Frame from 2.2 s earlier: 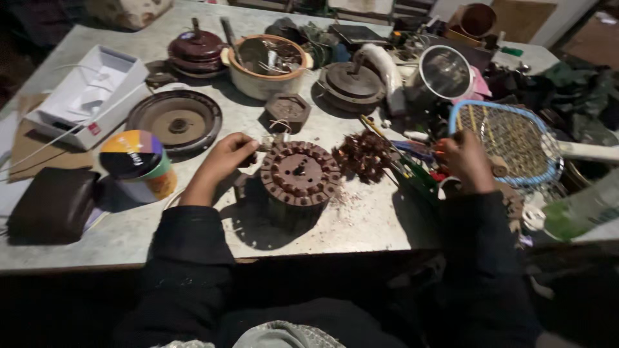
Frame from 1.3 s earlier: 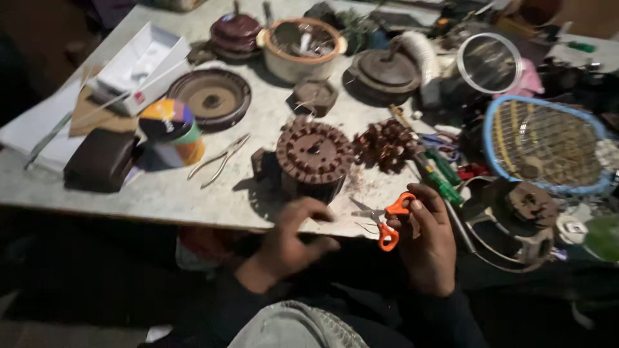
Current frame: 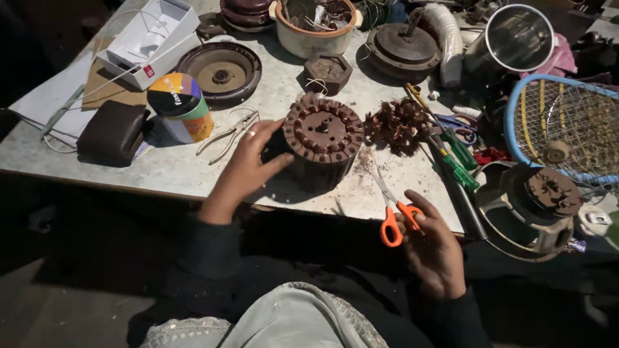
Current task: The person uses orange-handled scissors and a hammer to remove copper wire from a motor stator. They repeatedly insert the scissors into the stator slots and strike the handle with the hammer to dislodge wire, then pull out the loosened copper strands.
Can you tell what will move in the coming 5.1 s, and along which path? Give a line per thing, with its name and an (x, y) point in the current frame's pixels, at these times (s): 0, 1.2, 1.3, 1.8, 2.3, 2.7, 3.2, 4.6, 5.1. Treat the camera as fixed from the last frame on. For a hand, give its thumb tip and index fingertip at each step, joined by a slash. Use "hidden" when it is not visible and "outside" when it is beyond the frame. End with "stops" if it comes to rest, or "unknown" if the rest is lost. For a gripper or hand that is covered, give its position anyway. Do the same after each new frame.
orange-handled scissors: (393, 208) (361, 253) (360, 226) (373, 165) (361, 161) (376, 180) (372, 188) (370, 188) (370, 201)
round motor stator with copper windings: (323, 135) (320, 147) (320, 147) (325, 145) (327, 152) stops
left hand: (290, 160)/(280, 123) (363, 249)/(362, 235) (359, 246)/(358, 208) (336, 107)/(334, 98) (337, 103)/(347, 121) (332, 103)/(347, 124) (335, 98)/(349, 121) (330, 99)/(346, 119) (334, 95)/(345, 119)
right hand: (419, 219)/(408, 194) (362, 274)/(359, 235) (372, 255)/(369, 221) (394, 189)/(383, 162) (375, 185)/(371, 159) (375, 191)/(379, 168) (381, 210)/(384, 191) (371, 203)/(375, 187) (373, 222)/(386, 215)

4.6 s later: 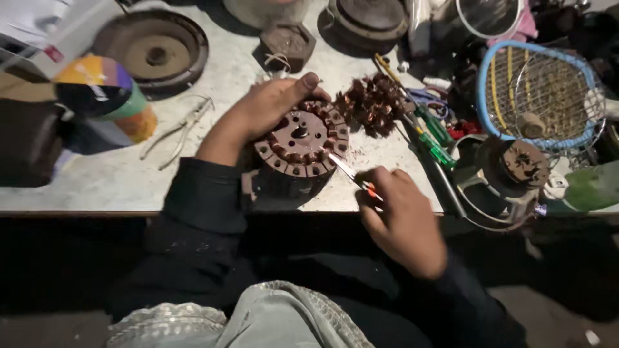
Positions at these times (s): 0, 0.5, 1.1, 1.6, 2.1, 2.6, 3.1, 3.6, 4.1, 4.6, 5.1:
orange-handled scissors: (360, 184) (364, 200) (362, 173) (372, 195) (417, 222) (350, 196) (341, 187) (340, 184) (338, 182) (334, 177) (346, 189)
left hand: (310, 84)/(322, 102) (312, 78)/(320, 101) (315, 80)/(321, 104) (318, 78)/(307, 113) (318, 83)/(322, 107) (316, 84)/(320, 105) (314, 84)/(320, 105) (315, 80)/(321, 103) (315, 83)/(317, 109) (317, 87)/(294, 120) (315, 83)/(318, 102)
right hand: (363, 200)/(365, 183) (369, 223)/(383, 215) (371, 196)/(375, 183) (381, 216)/(390, 201) (407, 236)/(413, 206) (357, 218)/(354, 190) (357, 219)/(352, 193) (356, 216)/(353, 192) (352, 212)/(352, 190) (345, 204)/(345, 182) (344, 201)/(352, 183)

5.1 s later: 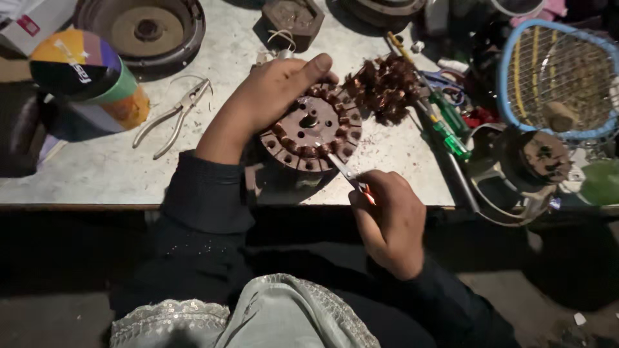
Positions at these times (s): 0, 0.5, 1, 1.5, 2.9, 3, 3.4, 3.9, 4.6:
orange-handled scissors: (356, 184) (351, 187) (390, 187) (384, 196) (394, 211) (398, 213) (401, 209) (395, 207) (390, 211)
round motor stator with copper windings: (310, 130) (306, 130) (307, 128) (318, 134) (326, 137) stops
left hand: (324, 67)/(326, 88) (328, 70)/(315, 93) (324, 67)/(321, 85) (333, 166)/(300, 88) (345, 172)/(341, 159) (337, 159)/(328, 147) (335, 171)/(319, 155) (320, 176)/(310, 169) (254, 211)/(253, 197)
right hand: (353, 196)/(362, 177) (352, 214)/(358, 189) (398, 209)/(400, 185) (392, 227)/(387, 175) (388, 236)/(393, 212) (391, 236)/(395, 213) (398, 229)/(400, 208) (393, 227)/(397, 207) (390, 227)/(389, 204)

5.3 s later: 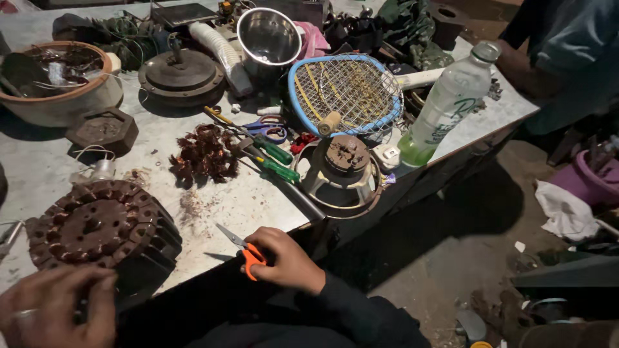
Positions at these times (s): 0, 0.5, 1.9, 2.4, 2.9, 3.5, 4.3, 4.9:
orange-handled scissors: (248, 251) (249, 256) (253, 241) (251, 251) (229, 281) (209, 250) (149, 245) (147, 237)
left hand: (116, 280)/(99, 275) (140, 262)/(20, 220) (109, 282)/(81, 285) (88, 311)/(76, 303) (117, 330)/(95, 317) (133, 311)/(41, 269) (131, 271)/(36, 219) (127, 259)/(31, 219)
right hand: (253, 269)/(248, 244) (255, 266)/(249, 243) (258, 260)/(251, 240) (251, 271)/(246, 245) (229, 307)/(216, 282) (204, 287)/(215, 229) (174, 283)/(180, 243) (164, 262)/(172, 236)

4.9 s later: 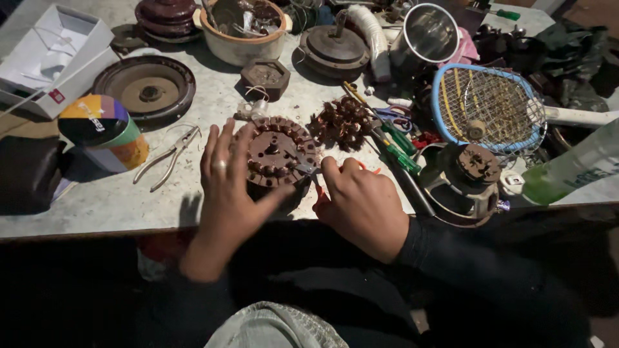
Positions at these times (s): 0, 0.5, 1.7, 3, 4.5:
orange-handled scissors: (315, 174) (323, 180) (318, 180) (303, 195) (290, 203)
left hand: (291, 186)/(252, 128) (303, 217)/(316, 204) (303, 224)/(293, 209) (295, 242)/(281, 229) (278, 241)/(267, 215)
right hand: (320, 200)/(336, 180) (327, 198)/(331, 140) (312, 175)/(305, 128) (321, 215)/(325, 195) (298, 229)/(278, 205)

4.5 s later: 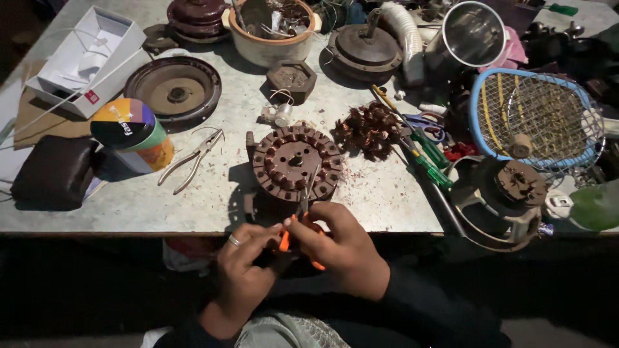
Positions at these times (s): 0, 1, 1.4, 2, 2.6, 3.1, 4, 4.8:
orange-handled scissors: (303, 217) (292, 228) (241, 225) (243, 226) (251, 236) (245, 238) stops
round motor stator with copper windings: (297, 166) (300, 168) (299, 177) (299, 177) (304, 178) (297, 180) stops
hammer with dark handle: (434, 190) (434, 190) (434, 190) (434, 190) (434, 190) (429, 166) (414, 155) (424, 109)
left hand: (290, 254)/(279, 228) (301, 236)/(300, 217) (247, 228)/(250, 212) (234, 228)/(228, 212) (199, 274)/(238, 232) (193, 270)/(233, 230) (195, 266)/(234, 225) (196, 264)/(235, 227)
right hand: (310, 245)/(289, 222) (327, 196)/(332, 149) (318, 218)/(334, 177) (317, 219)/(332, 177) (322, 220)/(335, 178) (424, 171)/(440, 145) (426, 170)/(428, 158) (417, 124)/(428, 111)

